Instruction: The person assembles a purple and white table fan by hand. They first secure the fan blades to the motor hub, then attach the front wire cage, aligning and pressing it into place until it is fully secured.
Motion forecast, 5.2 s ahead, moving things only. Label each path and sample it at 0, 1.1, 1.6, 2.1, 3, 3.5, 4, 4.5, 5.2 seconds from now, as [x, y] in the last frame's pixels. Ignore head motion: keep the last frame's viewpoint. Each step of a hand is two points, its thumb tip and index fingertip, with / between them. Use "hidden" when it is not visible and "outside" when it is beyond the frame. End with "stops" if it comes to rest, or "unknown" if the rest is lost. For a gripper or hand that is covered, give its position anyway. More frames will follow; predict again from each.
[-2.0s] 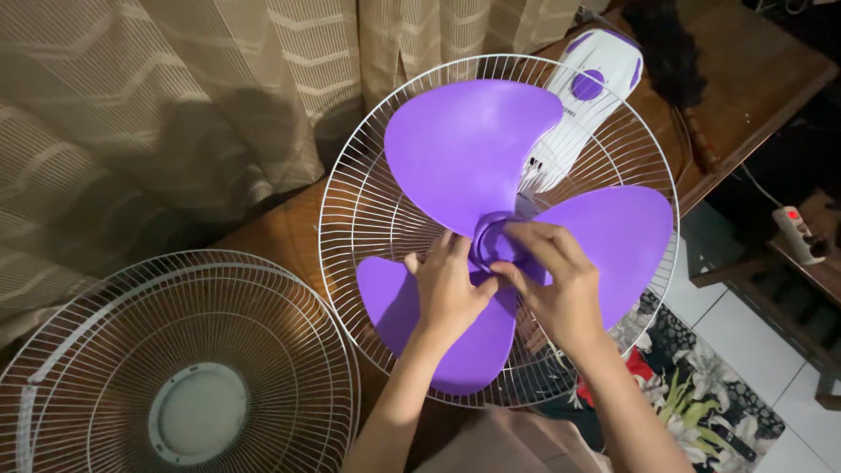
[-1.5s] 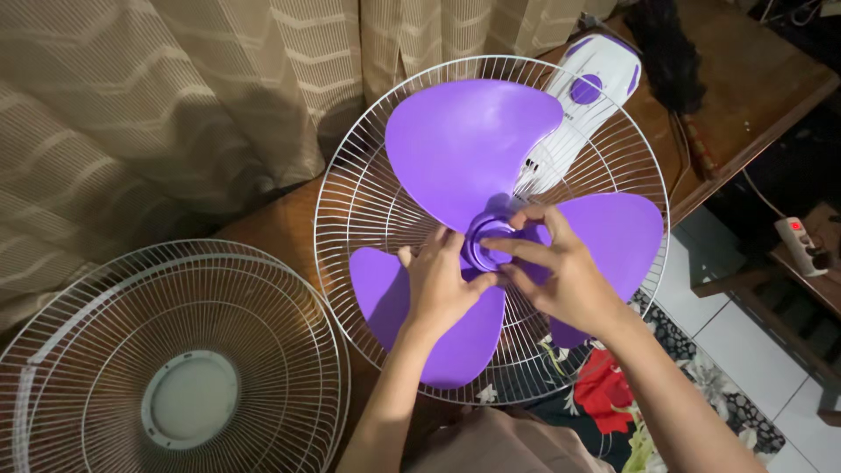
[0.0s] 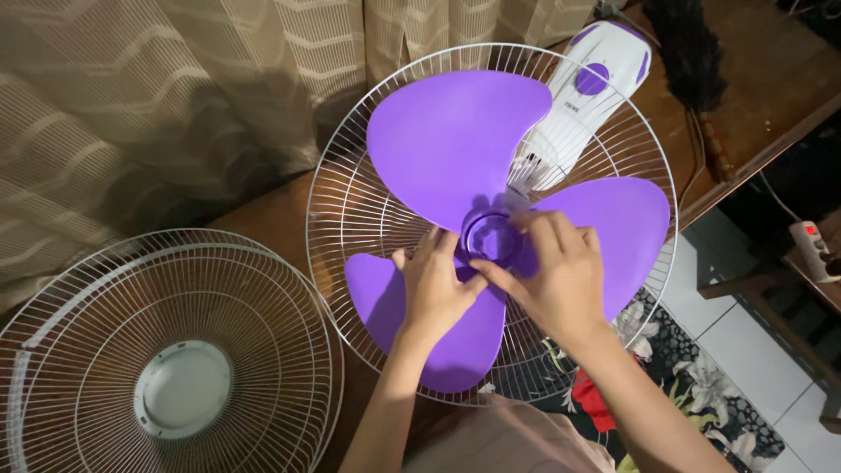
left hand: [488, 274]/[467, 217] [477, 275]/[456, 230] [478, 279]/[451, 222] stops
right hand: [478, 266]/[513, 219] [475, 266]/[495, 223] [483, 270]/[479, 231] [490, 277]/[515, 218] [490, 287]/[519, 194] [483, 276]/[530, 199] [470, 268]/[521, 204] [469, 261]/[530, 199] [485, 268]/[487, 225]

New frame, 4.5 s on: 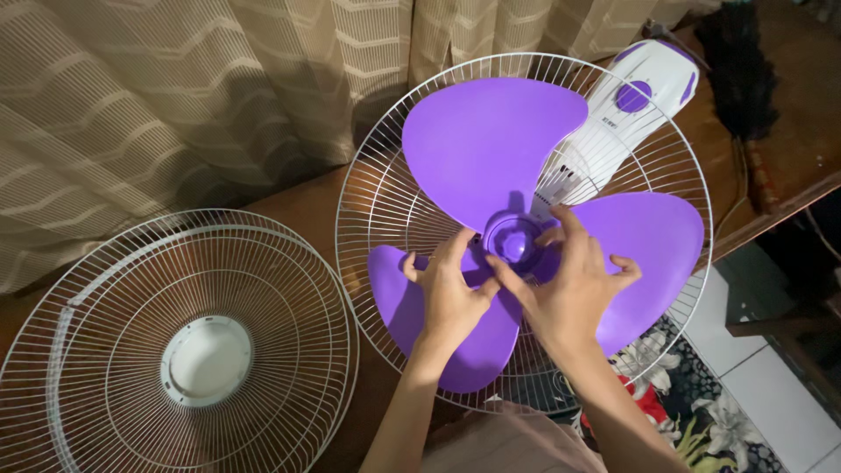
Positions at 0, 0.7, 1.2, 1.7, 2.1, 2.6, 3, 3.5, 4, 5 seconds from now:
purple blade lock cap: [514, 243] [508, 237] [515, 237] [511, 241] [506, 236] [511, 232] [511, 241] [489, 246] stops
white fan with purple blades: [520, 229] [518, 225] [522, 224] [523, 223] [520, 218] [521, 216] [522, 222] [524, 231] [517, 227] [485, 214]
left hand: [499, 278]/[480, 226] [501, 277]/[475, 224] [498, 277]/[480, 226] [517, 276]/[481, 223] [515, 267]/[479, 220] [520, 271]/[479, 216] [523, 274]/[481, 218] [512, 279]/[481, 222] [489, 270]/[477, 210] [455, 286]/[424, 249]
right hand: [493, 264]/[561, 208] [509, 272]/[515, 229] [495, 253]/[543, 244] [527, 265]/[522, 235] [504, 275]/[530, 210] [500, 251]/[536, 229] [511, 264]/[529, 230] [691, 233]/[739, 234] [652, 286]/[654, 285] [590, 277]/[635, 227]

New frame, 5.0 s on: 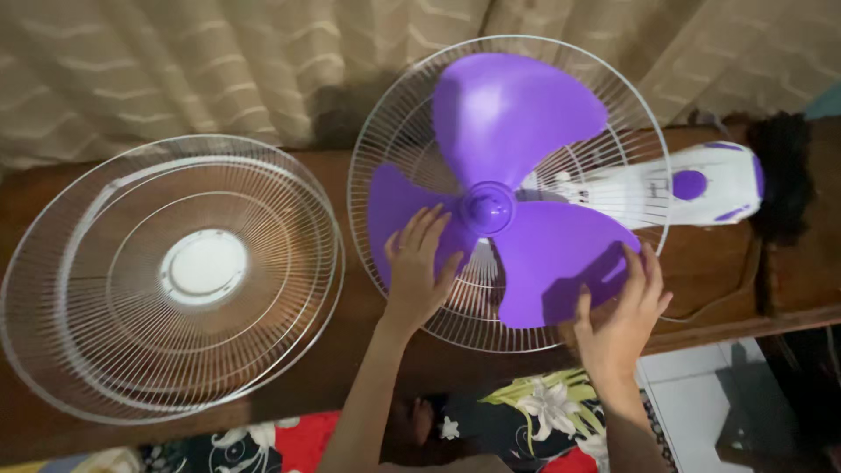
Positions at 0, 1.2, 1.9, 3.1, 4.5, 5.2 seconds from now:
white fan with purple blades: [506, 201] [480, 213] stops
white wire front grille: [204, 268] [201, 170] [444, 209] [460, 200] [454, 216] [454, 221]
left hand: [462, 252]/[447, 211] [75, 332]/outside [296, 244]/[290, 225] [426, 323]/[427, 318] [431, 331]/[423, 316] [432, 331]/[415, 330]
right hand: [580, 281]/[628, 244] [309, 229]/[318, 225] [628, 233]/[617, 218] [509, 99]/[533, 40] [513, 114]/[536, 60] [522, 144]/[545, 66]

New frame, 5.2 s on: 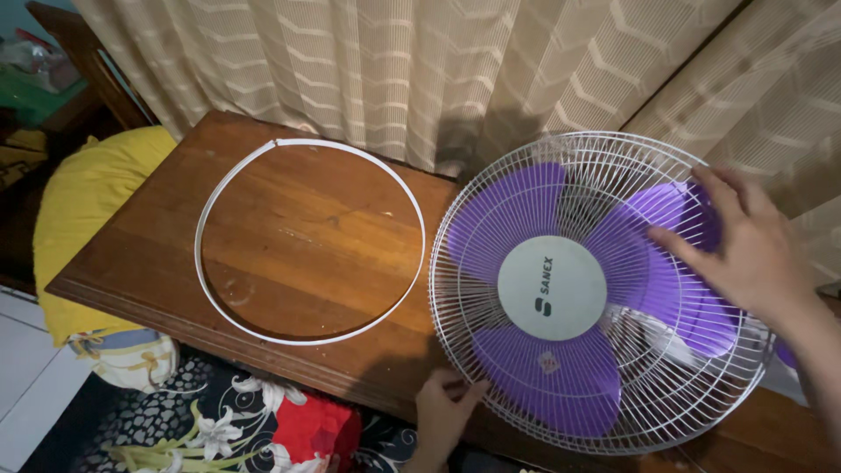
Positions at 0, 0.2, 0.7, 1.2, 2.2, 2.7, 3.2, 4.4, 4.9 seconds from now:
white plastic rim ring: [310, 242] [310, 242] [310, 242] [313, 244] [191, 284] [465, 328] [575, 310] [571, 288] [570, 293]
left hand: [486, 386]/[468, 376] [483, 380]/[445, 353] [431, 354]/[414, 339] [237, 307]/[216, 299] outside [272, 161]/[288, 143] [449, 162]/[455, 149] [474, 168]/[483, 160] [473, 171]/[482, 168]
right hand: [657, 240]/[707, 173] [645, 257]/[710, 177] [540, 362]/[569, 308] [377, 378]/[371, 346] [329, 211]/[319, 175] [683, 308]/[752, 249] [821, 284]/[819, 253] [762, 268]/[767, 247] [759, 292]/[771, 271]

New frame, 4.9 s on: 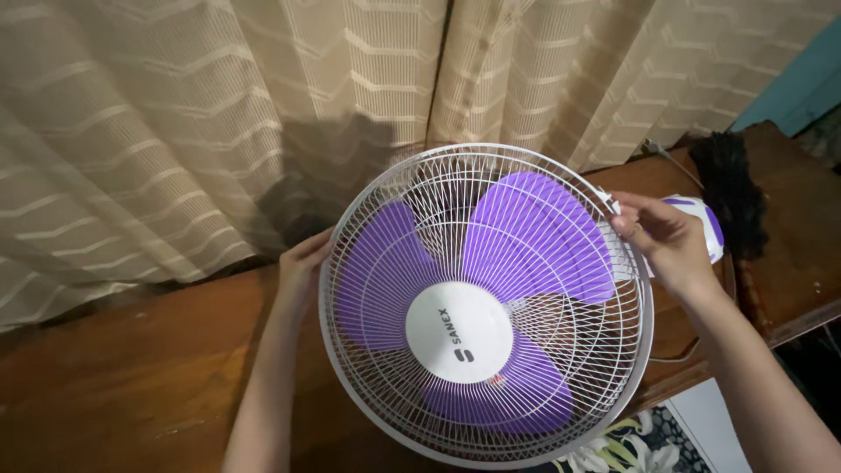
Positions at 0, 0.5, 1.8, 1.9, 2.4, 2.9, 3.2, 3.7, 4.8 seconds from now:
white wire front grille: [459, 331] [459, 331] [453, 328] [454, 326] [449, 322] [454, 310] [459, 308] [464, 308] [466, 313]
white plastic rim ring: [486, 306] [483, 302] [475, 281] [475, 277] [470, 267] [484, 268] [490, 260] [501, 260] [513, 263]
left hand: [330, 240]/[336, 228] [317, 297]/[317, 281] [347, 391]/[350, 382] [349, 395]/[349, 388] [361, 403]/[370, 400] [374, 411]/[380, 399] [370, 407]/[376, 396] [366, 391]/[372, 379] [360, 385]/[369, 357]
right hand: [616, 220]/[613, 194] [644, 263]/[640, 243] [645, 395]/[644, 352] [645, 394]/[642, 355] [623, 418]/[620, 379] [623, 409]/[619, 376] [632, 401]/[632, 375] [631, 410]/[630, 384] [626, 423]/[631, 408]

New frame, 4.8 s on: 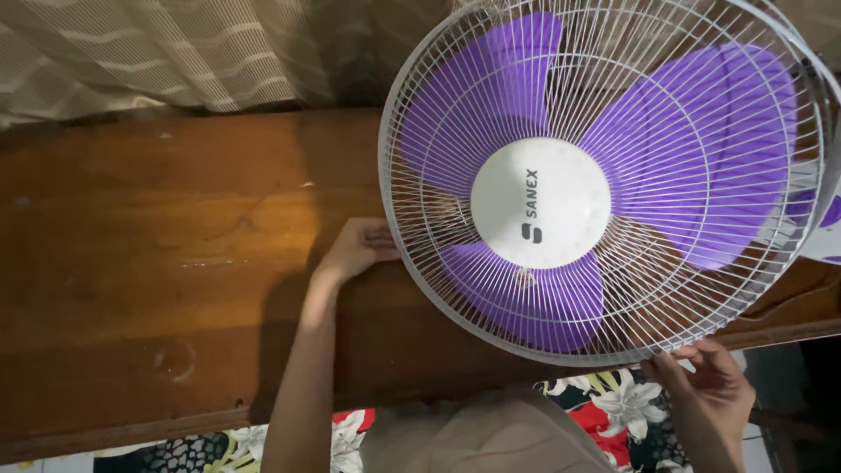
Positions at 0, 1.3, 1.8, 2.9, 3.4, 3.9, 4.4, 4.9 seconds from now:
white wire front grille: [540, 202] [554, 197] [542, 198] [515, 219] [519, 219] [531, 213] [527, 205] [529, 206]
white plastic rim ring: [607, 164] [605, 156] [614, 158] [568, 199] [569, 204] [579, 199] [577, 187] [579, 187]
left hand: [396, 250]/[410, 226] [390, 206]/[399, 197] [379, 163]/[387, 158] [394, 87]/[400, 78] [433, 43]/[437, 37] [462, 26]/[468, 4] outside outside
right hand: [664, 358]/[676, 346] [647, 362]/[686, 322] [670, 360]/[707, 321] [753, 302]/[753, 286] [790, 245]/[790, 234] [826, 187]/[818, 170] [817, 145]/[817, 126] [779, 115]/[795, 99]

